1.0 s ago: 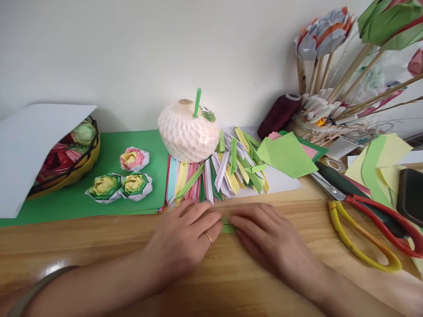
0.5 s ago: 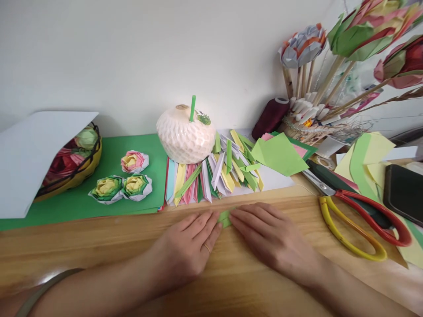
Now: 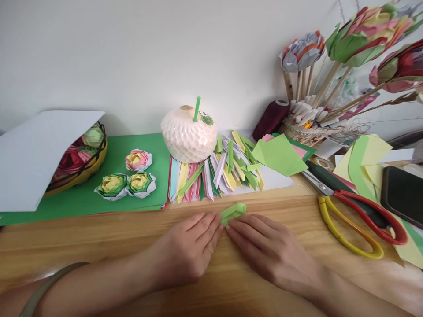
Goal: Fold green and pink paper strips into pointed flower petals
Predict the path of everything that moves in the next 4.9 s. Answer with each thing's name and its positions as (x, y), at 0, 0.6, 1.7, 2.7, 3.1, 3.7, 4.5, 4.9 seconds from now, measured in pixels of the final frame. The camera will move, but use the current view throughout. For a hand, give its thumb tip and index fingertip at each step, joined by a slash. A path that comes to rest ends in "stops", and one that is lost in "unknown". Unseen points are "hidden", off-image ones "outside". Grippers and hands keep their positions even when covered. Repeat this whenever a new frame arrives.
narrow folded green paper petal: (226, 216) (227, 217) (226, 220) (223, 221) (223, 222) (224, 224) (229, 222) (224, 229)
left hand: (216, 246)/(224, 229) (213, 245)/(222, 229) (209, 245)/(215, 232) (210, 218)/(209, 228) (215, 224)/(210, 228) (211, 224)/(204, 229) (214, 221)/(212, 230) (215, 224)/(218, 230)
right hand: (243, 240)/(228, 232) (256, 222)/(245, 220) (239, 234)/(227, 209) (233, 215)/(234, 218) (229, 219)/(236, 223) (234, 212)/(242, 217) (246, 212)/(235, 212) (230, 227)/(226, 232)

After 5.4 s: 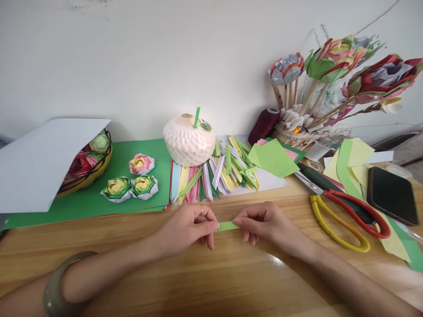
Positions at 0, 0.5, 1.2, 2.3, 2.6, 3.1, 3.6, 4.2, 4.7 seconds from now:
narrow folded green paper petal: (227, 226) (227, 234) (225, 233) (226, 225) (223, 233) (229, 227) (233, 215) (243, 179) (240, 180)
left hand: (223, 226)/(214, 230) (225, 234)/(219, 245) (219, 232)/(217, 246) (219, 223)/(218, 225) (220, 231)/(221, 242) (209, 227)/(212, 240) (210, 216)/(212, 228) (212, 214)/(210, 226) (215, 222)/(213, 233)
right hand: (230, 221)/(243, 237) (224, 225)/(232, 251) (231, 230)/(235, 241) (233, 227)/(238, 239) (226, 236)/(232, 248) (246, 226)/(251, 242) (257, 213)/(263, 227) (275, 172)/(266, 161) (257, 184)/(252, 180)

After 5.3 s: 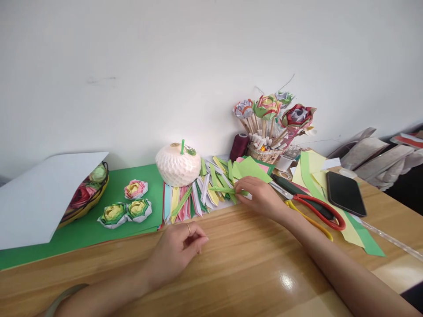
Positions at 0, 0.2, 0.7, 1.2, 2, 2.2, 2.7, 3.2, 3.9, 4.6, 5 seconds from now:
narrow folded green paper petal: (223, 189) (229, 172) (221, 171) stops
stack of green and pink papers: (253, 170) (253, 170) (250, 168) (253, 171) (257, 160) (274, 159) (274, 200) stops
light green paper rectangle: hidden hidden hidden hidden hidden hidden hidden (269, 199) (267, 197) (214, 234) (217, 233)
right hand: (239, 194)/(238, 197) (239, 181)/(238, 184) (247, 171)/(249, 163) (260, 173)/(263, 166) (259, 168)/(261, 161) (276, 166)/(279, 155) (275, 202)/(278, 188) (287, 215)/(278, 215) (288, 217)/(278, 210) (230, 237)/(228, 245) (233, 232)/(230, 238)

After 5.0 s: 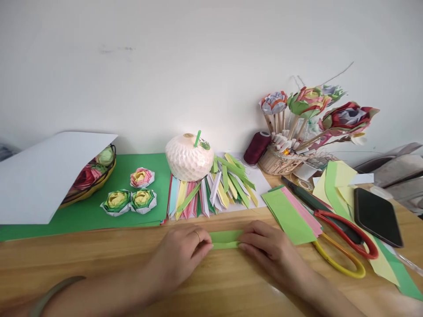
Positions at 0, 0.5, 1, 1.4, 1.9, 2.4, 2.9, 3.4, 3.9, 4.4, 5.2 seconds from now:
light green paper rectangle: (225, 240) (222, 237) (222, 236) (222, 236) (227, 235) (226, 233) (224, 235) (223, 234) (221, 235) (221, 236) (216, 239)
left hand: (206, 240)/(208, 248) (203, 231)/(205, 238) (202, 227)/(206, 238) (203, 226)/(205, 240) (215, 248)/(223, 240) (215, 254)/(223, 240) (206, 267)/(210, 244) (203, 273)/(210, 247) (200, 278)/(205, 250) (199, 278)/(203, 249) (215, 276)/(229, 254)
right hand: (243, 242)/(238, 247) (240, 232)/(242, 240) (236, 227)/(243, 238) (237, 225)/(243, 235) (244, 226)/(243, 235) (241, 264)/(225, 251) (250, 251)/(241, 241) (233, 270)/(219, 250) (229, 272)/(215, 250) (247, 237)/(241, 221) (237, 275)/(231, 273)

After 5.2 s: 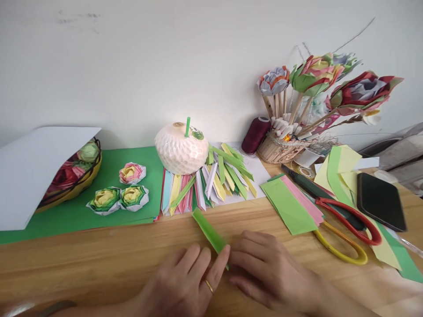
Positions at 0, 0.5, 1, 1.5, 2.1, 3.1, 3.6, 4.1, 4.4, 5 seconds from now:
light green paper rectangle: (211, 234) (222, 236) (229, 228) (232, 231) (230, 228) (230, 228) (228, 240) (238, 254) stops
left hand: (211, 274)/(226, 249) (213, 276)/(226, 258) (213, 266)/(221, 249) (209, 269)/(220, 253) (214, 269)/(219, 261) (217, 261)/(223, 252) (210, 253)/(218, 239) (209, 251)/(218, 233) (211, 250)/(218, 234) (211, 246)/(219, 234)
right hand: (235, 270)/(228, 268) (237, 267)/(228, 273) (231, 252)/(232, 258) (235, 254)/(234, 262) (236, 244)/(236, 255) (240, 248)/(229, 253) (232, 255)/(219, 249) (239, 234)/(230, 241) (238, 226)/(229, 220) (232, 223)/(229, 223)

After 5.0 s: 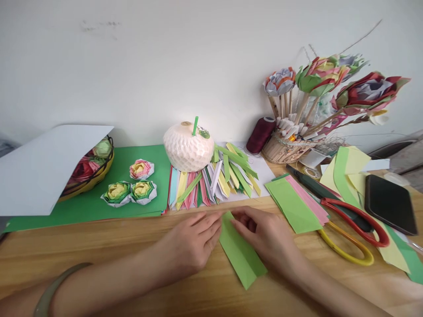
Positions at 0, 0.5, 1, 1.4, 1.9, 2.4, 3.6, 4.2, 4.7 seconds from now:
light green paper rectangle: (241, 249) (241, 251) (240, 253) (239, 253) (239, 254) (241, 253) (230, 232) (227, 224) (226, 222)
left hand: (215, 240)/(223, 229) (215, 239)/(223, 228) (216, 238)/(224, 228) (216, 239)/(223, 228) (216, 238)/(223, 228) (215, 237)/(222, 228) (222, 258)/(227, 256) (218, 247)/(219, 244) (220, 250)/(216, 253)
right hand: (236, 220)/(233, 220) (235, 221)/(229, 225) (233, 226)/(228, 229) (233, 226)/(229, 230) (234, 229)/(224, 224) (238, 230)/(230, 229) (246, 245)/(234, 254) (237, 241)/(233, 244) (233, 235)/(235, 244)

